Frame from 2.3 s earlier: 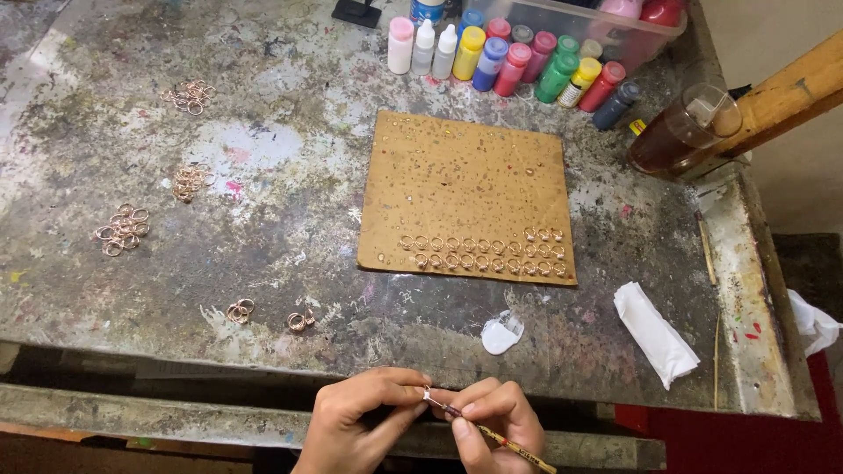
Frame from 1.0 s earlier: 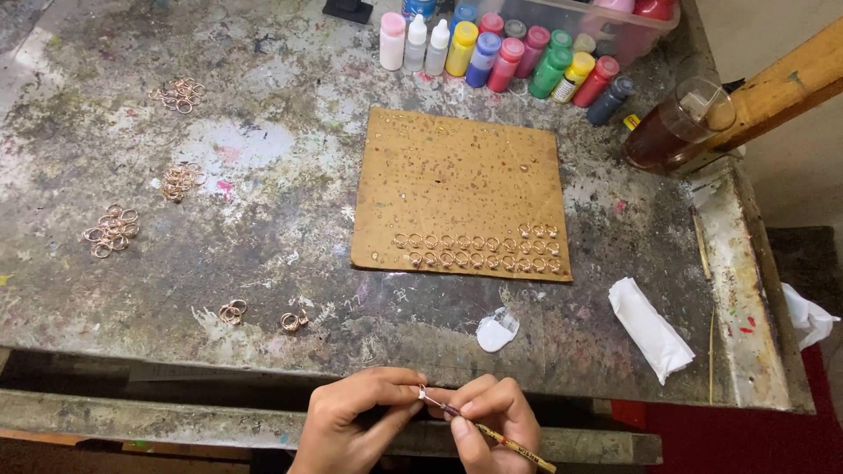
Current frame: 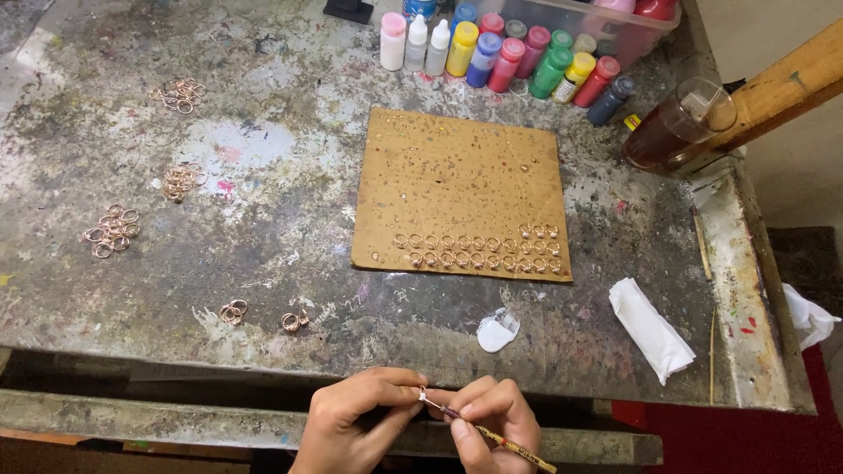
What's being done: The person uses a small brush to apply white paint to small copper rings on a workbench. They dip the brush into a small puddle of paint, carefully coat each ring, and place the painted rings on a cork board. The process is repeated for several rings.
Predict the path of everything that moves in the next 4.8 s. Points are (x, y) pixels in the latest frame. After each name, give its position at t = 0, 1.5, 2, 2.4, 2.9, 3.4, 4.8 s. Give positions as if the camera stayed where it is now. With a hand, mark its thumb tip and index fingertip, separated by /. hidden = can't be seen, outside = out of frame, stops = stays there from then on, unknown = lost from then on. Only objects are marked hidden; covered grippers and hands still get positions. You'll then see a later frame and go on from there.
small paintbrush: (490, 435) (490, 432) (489, 431) (489, 433) (490, 433) (490, 433) (569, 369)
right hand: (456, 418)/(465, 418) (456, 415)/(465, 416) (456, 415)/(465, 416) (456, 416)/(464, 416) (458, 417)/(466, 417) (460, 417)/(466, 417) (536, 357)/(532, 356)

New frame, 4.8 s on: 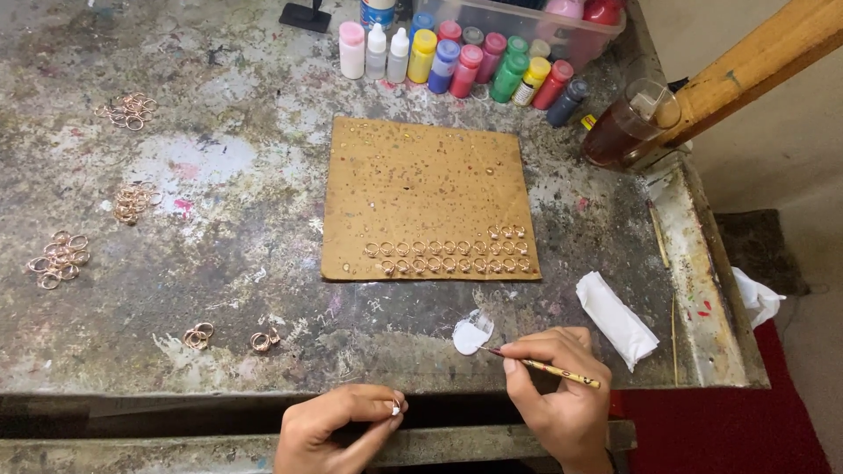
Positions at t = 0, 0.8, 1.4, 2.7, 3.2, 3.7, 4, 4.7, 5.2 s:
small paintbrush: (541, 366) (465, 443) (463, 440) (462, 443) (462, 441) (464, 437) (464, 437) (675, 406) (655, 416)
small copper ring: (396, 407) (391, 407) (391, 407) (390, 407) (390, 407) (392, 410) (392, 410) (411, 424) hidden
left hand: (401, 415)/(395, 419) (393, 418)/(390, 416) (392, 418)/(389, 416) (389, 417)/(389, 415) (390, 417)/(389, 415) (389, 419)/(390, 416) (391, 420)/(390, 418) (409, 429)/(412, 430) (489, 237)/(486, 236)
right hand: (510, 356)/(506, 356) (437, 430)/(449, 432) (426, 426)/(441, 428) (424, 429)/(439, 429) (427, 426)/(440, 426) (428, 424)/(439, 425) (429, 423)/(441, 424) (650, 361)/(659, 371) (636, 383)/(648, 375)

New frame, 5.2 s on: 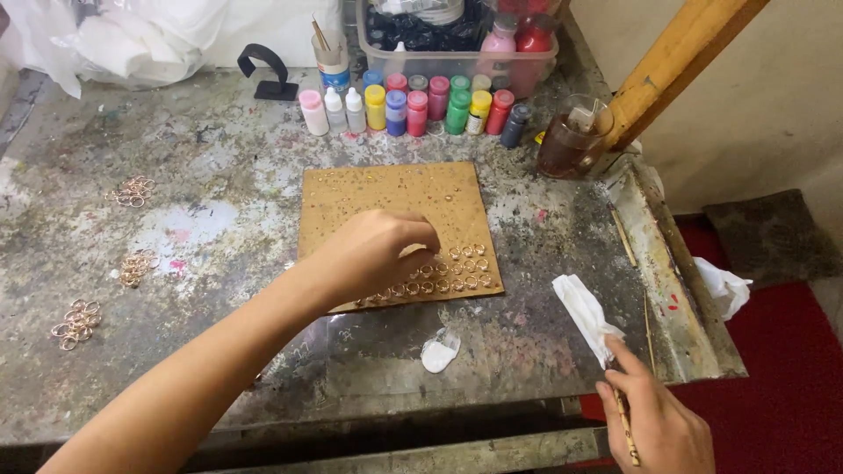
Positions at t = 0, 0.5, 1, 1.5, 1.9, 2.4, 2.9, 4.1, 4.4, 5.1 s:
small paintbrush: (623, 415) (590, 433) (579, 430) (577, 429) (600, 426) (592, 409) (593, 406) (521, 405) (491, 383) (485, 383)
small copper ring: hidden hidden hidden hidden hidden (256, 373) (284, 399) (320, 418) (334, 433) (361, 426)
left hand: (436, 259)/(434, 258) (446, 255)/(444, 254) (437, 250)/(439, 251) (443, 251)/(445, 246) (427, 239)/(426, 238) (244, 396)/(240, 365) (257, 381)/(262, 363) (318, 420)/(295, 398) (345, 431)/(331, 435) (356, 430)/(353, 429)
right hand: (602, 384)/(612, 375) (582, 428)/(595, 426) (571, 424)/(581, 423) (567, 422)/(580, 421) (595, 418)/(606, 418) (585, 402)/(590, 400) (585, 398)/(587, 397) (503, 391)/(501, 386) (476, 375)/(472, 377) (467, 376)/(467, 381)

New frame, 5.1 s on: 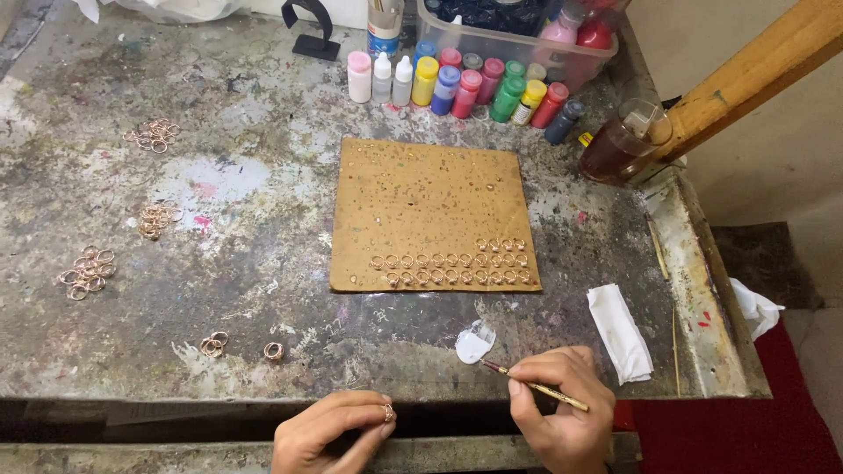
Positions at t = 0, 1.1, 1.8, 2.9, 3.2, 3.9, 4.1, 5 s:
small paintbrush: (533, 383) (489, 446) (470, 444) stops
right hand: (513, 374)/(514, 379) (476, 444)/(461, 429) (429, 426)/(443, 431) stops

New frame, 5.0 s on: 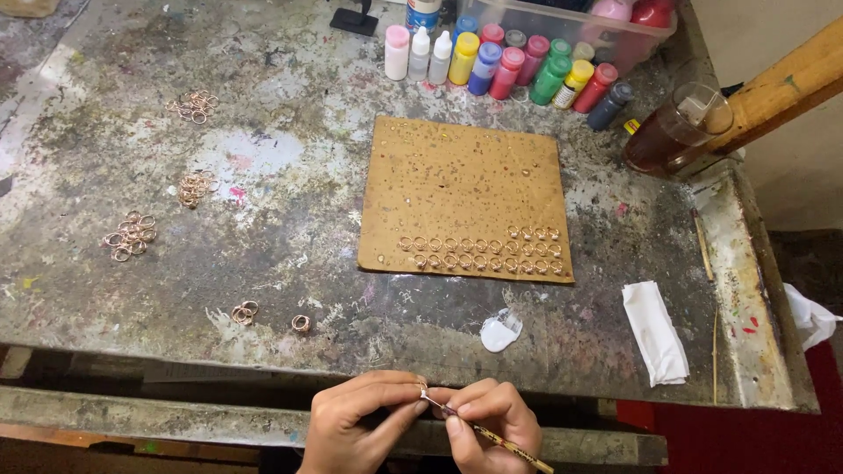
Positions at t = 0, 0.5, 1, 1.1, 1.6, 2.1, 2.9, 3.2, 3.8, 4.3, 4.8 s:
small paintbrush: (489, 435) (487, 432) (488, 435) (488, 433) (488, 435) (488, 436) (486, 433) (486, 434) (489, 435) (489, 433) (576, 378)
right hand: (450, 415)/(463, 418) (449, 411)/(463, 415) (451, 414)/(464, 417) (450, 412)/(463, 415) (450, 415)/(462, 417) (450, 415)/(463, 417) (449, 414)/(461, 416) (448, 415)/(461, 417) (452, 414)/(463, 418) (452, 413)/(464, 417) (543, 363)/(542, 361)

